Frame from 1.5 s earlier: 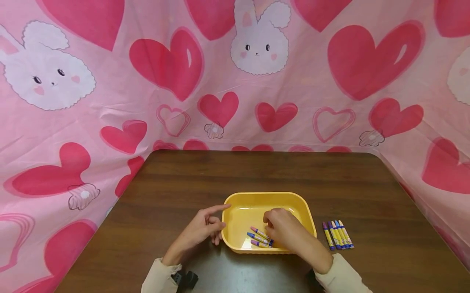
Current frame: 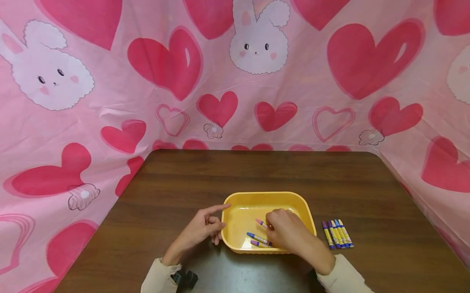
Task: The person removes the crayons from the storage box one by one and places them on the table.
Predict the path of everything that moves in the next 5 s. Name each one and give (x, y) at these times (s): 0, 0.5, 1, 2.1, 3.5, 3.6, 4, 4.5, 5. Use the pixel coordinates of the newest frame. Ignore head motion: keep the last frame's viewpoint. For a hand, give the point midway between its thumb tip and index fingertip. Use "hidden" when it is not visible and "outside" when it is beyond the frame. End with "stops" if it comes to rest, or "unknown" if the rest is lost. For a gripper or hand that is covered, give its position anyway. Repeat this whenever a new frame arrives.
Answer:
pink crayon: (267, 226) (278, 222) (304, 216) (347, 223) (347, 232) stops
right hand: (272, 233) (282, 229) (306, 221) (353, 229) (351, 235) (350, 235) (349, 234) (332, 219) (297, 217)

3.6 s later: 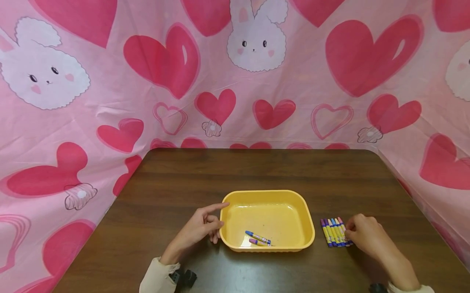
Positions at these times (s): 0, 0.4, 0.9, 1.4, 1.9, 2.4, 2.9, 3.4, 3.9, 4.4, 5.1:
blue crayon: (258, 237) (258, 237) (258, 237) (258, 237) (258, 237) (258, 238) (257, 237) (258, 236) (258, 237) (265, 224) (301, 212)
right hand: (348, 233) (347, 231) (330, 217) (296, 216) (266, 227) (258, 239) (258, 239) (259, 239) (260, 242) (266, 227) (303, 215)

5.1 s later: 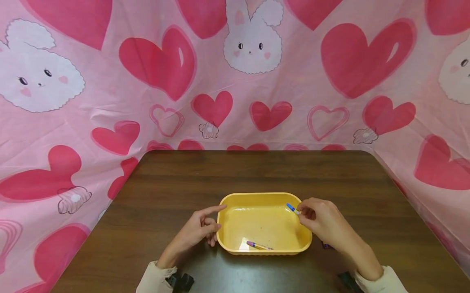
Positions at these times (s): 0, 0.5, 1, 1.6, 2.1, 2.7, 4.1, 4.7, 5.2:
blue crayon: (298, 213) (331, 217) (347, 227) (346, 232) stops
light purple crayon: (259, 246) (259, 246) (259, 246) (259, 246) (259, 246) (259, 246) (259, 246) (259, 242) (263, 233)
right hand: (300, 217) (336, 221) (353, 231) (350, 235) (348, 234) (347, 227) (268, 249) (264, 246) (269, 238)

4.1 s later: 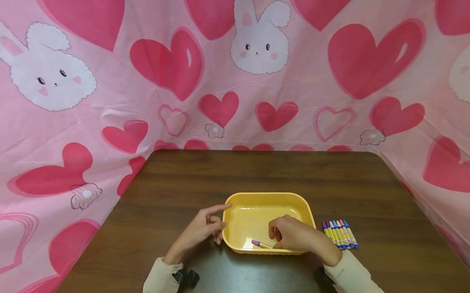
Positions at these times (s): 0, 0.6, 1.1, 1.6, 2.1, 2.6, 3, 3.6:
light purple crayon: (264, 245) (264, 240) (268, 232) (281, 224) (301, 220) (328, 223) (348, 229) (356, 235)
right hand: (274, 248) (269, 245) (274, 237) (289, 230) (309, 228) (336, 232) (356, 239) (364, 244)

